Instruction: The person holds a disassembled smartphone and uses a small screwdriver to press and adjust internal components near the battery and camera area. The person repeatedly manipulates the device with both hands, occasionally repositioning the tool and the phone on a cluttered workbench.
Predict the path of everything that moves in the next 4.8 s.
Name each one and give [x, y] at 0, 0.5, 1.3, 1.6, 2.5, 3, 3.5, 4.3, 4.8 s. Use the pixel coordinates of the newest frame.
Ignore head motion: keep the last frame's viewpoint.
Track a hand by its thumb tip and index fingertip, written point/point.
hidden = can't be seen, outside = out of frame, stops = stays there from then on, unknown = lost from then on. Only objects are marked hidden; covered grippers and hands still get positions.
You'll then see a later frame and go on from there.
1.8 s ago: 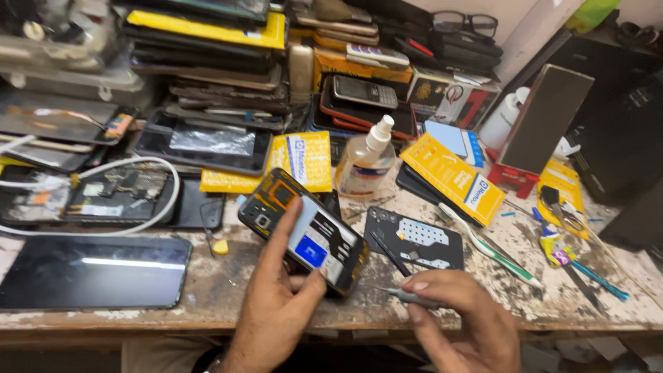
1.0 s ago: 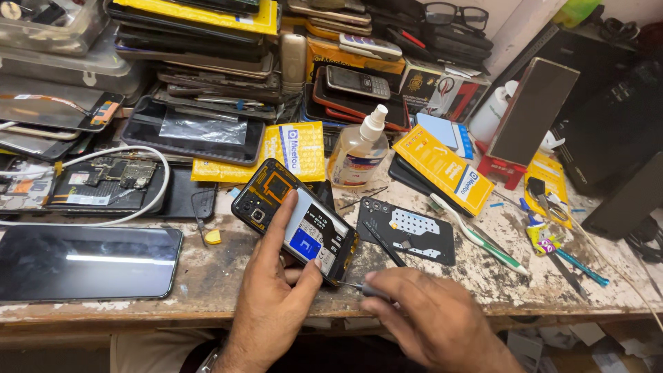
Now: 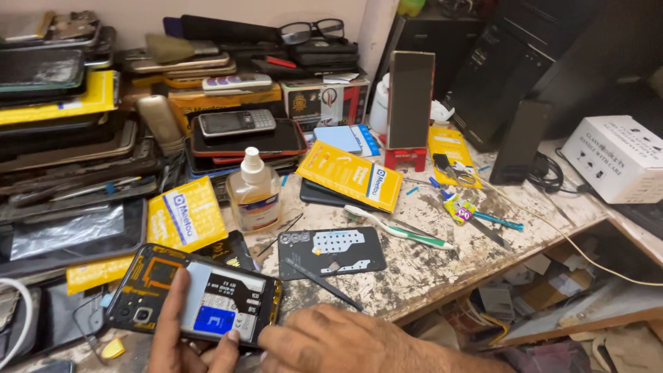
opened smartphone with exposed battery: [194, 297] [189, 300] [196, 298] [199, 295] [196, 301] [189, 308] [203, 321] [233, 310] [233, 312]
small silver screwdriver: hidden hidden [288, 343] [281, 347] [280, 347] [389, 295] [416, 272] [317, 289] [314, 291]
left hand: [230, 331]/[180, 274] [228, 333]/[175, 277] [231, 333]/[179, 275] [232, 332]/[181, 274] [227, 333]/[178, 276] [217, 337]/[172, 282] [223, 329]/[192, 288] [249, 314]/[252, 302] [246, 315]/[249, 310]
right hand: outside/[282, 345] outside/[274, 345] [295, 368]/[279, 352] [289, 363]/[279, 340] [292, 367]/[281, 341] [379, 303]/[383, 286] [407, 276]/[415, 260] [318, 294]/[327, 269] [316, 297]/[325, 271]

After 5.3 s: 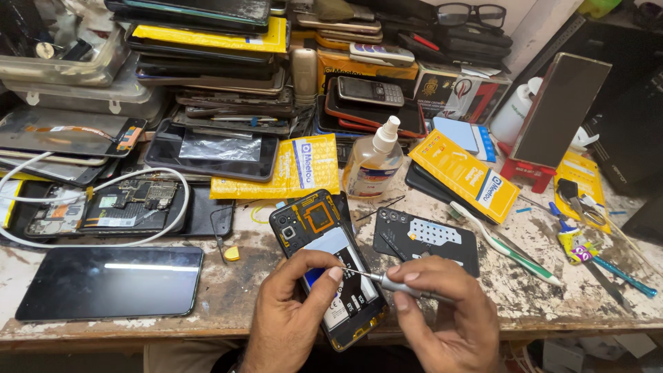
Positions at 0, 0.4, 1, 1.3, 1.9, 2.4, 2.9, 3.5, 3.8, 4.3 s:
opened smartphone with exposed battery: [326, 269] [326, 268] [320, 258] [322, 259] [332, 264] [333, 267] [334, 269] [333, 268] [333, 270] [323, 262]
small silver screwdriver: [402, 287] [423, 286] [422, 302] [414, 298] [402, 289] [398, 285] [396, 284] [395, 288] [395, 289] [419, 305]
left hand: [336, 276]/[340, 273] [336, 276]/[337, 254] [334, 281]/[332, 236] [335, 280]/[332, 238] [350, 279]/[354, 268] [346, 279]/[348, 264] [345, 278]/[349, 271] [343, 279]/[346, 272] [344, 280]/[348, 270] [339, 279]/[335, 240]
right hand: [398, 295]/[414, 277] [422, 297]/[441, 280] [426, 315]/[436, 299] [418, 312]/[426, 295] [406, 299]/[421, 285] [399, 293]/[417, 280] [401, 293]/[417, 280] [400, 297]/[416, 286] [399, 297]/[417, 287] [427, 317]/[440, 307]

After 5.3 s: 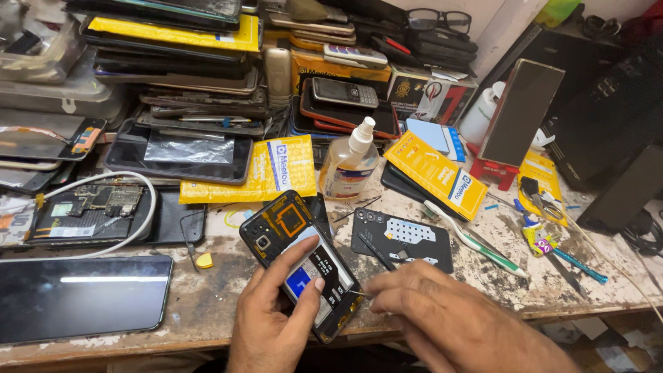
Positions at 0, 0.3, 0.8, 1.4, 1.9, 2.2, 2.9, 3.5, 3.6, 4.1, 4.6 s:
opened smartphone with exposed battery: [301, 266] [300, 269] [289, 271] [278, 272] [284, 269] [289, 273] [282, 270] [288, 270] [288, 269] [301, 272] [307, 272]
small silver screwdriver: [371, 296] [378, 297] [368, 303] [358, 296] [362, 299] [368, 306] [441, 244] [456, 239] [443, 242] [401, 264] [379, 271]
left hand: [317, 282]/[313, 236] [316, 285]/[311, 242] [305, 289]/[297, 248] [294, 290]/[285, 250] [298, 289]/[290, 250] [302, 290]/[292, 250] [292, 285]/[285, 254] [299, 284]/[296, 260] [300, 285]/[297, 261] [309, 278]/[311, 263] [317, 273]/[322, 269]
right hand: [393, 324]/[383, 301] [392, 319]/[380, 285] [383, 343]/[372, 314] [374, 337]/[371, 309] [373, 320]/[378, 297] [361, 317]/[371, 297] [434, 247]/[446, 236] [444, 241]/[455, 231] [435, 245]/[446, 234] [393, 272]/[420, 252] [372, 279]/[397, 257]

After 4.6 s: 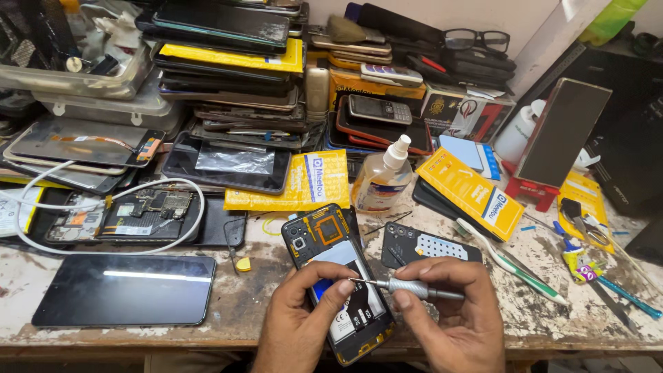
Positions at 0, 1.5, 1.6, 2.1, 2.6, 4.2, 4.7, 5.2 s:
opened smartphone with exposed battery: [338, 284] [352, 292] [355, 295] [358, 297] [360, 296] hidden hidden hidden
small silver screwdriver: [410, 288] [386, 280] [383, 279] [367, 280] [353, 274] hidden hidden hidden
left hand: [348, 286]/[352, 282] [352, 296]/[311, 215] [356, 300]/[313, 217] [360, 303]/[316, 221] [359, 306]/[314, 224] unknown
right hand: [402, 295]/[429, 275] [392, 301]/[406, 278] [389, 300]/[402, 275] [376, 300]/[379, 279] [375, 298]/[356, 259] [356, 259]/[344, 240] unknown

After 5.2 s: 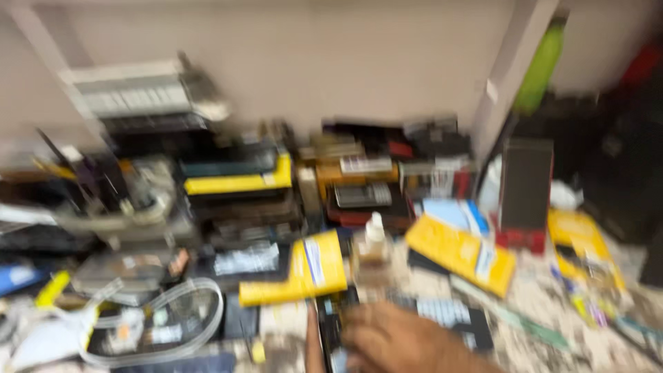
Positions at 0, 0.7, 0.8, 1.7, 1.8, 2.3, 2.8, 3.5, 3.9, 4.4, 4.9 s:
opened smartphone with exposed battery: hidden [330, 368] [327, 368] outside outside outside outside outside outside outside outside
small silver screwdriver: hidden [340, 365] [339, 364] [469, 328] [470, 328] [443, 355] [422, 362] [422, 366] [419, 367] [412, 312] [392, 299]
right hand: [365, 354]/[356, 336] outside/[342, 344] outside/[342, 346] [461, 336]/[470, 314] [460, 336]/[468, 314] [437, 363]/[453, 330] [415, 370]/[429, 336] outside/[428, 346] outside/[421, 345] [409, 325]/[413, 296] [395, 324]/[390, 299]

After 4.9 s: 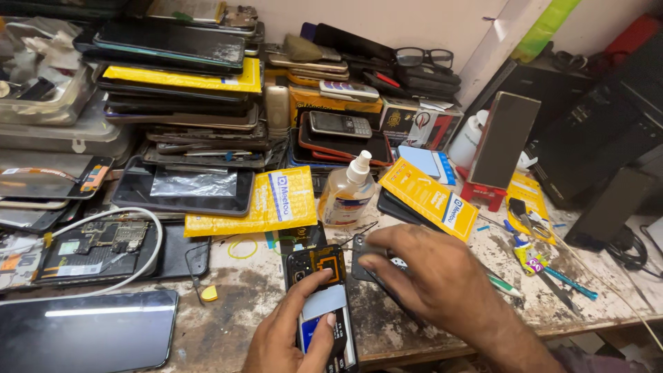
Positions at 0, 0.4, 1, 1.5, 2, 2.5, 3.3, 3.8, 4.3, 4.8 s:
opened smartphone with exposed battery: [321, 311] [320, 309] [321, 313] [319, 314] [320, 315] [318, 316] [310, 316] [302, 317] [308, 314] [317, 320]
small silver screwdriver: [369, 241] [358, 239] [360, 237] [355, 241] [355, 241] [355, 244] [405, 227] [442, 268] [418, 288] [387, 308]
left hand: [326, 318]/[323, 270] [326, 318]/[323, 272] [322, 320]/[276, 241] [322, 321]/[274, 244] [323, 320]/[275, 242] [321, 320]/[270, 243] [314, 318]/[258, 248] [307, 318]/[255, 250] [318, 317]/[316, 293] [329, 311]/[329, 307]
right hand: [368, 266]/[368, 241] [371, 263]/[367, 246] [368, 266]/[358, 240] [372, 262]/[365, 240] [370, 257]/[365, 237] [363, 256]/[354, 236] [397, 242]/[395, 220] [435, 272]/[441, 254] [419, 297]/[428, 273] [380, 317]/[388, 294]

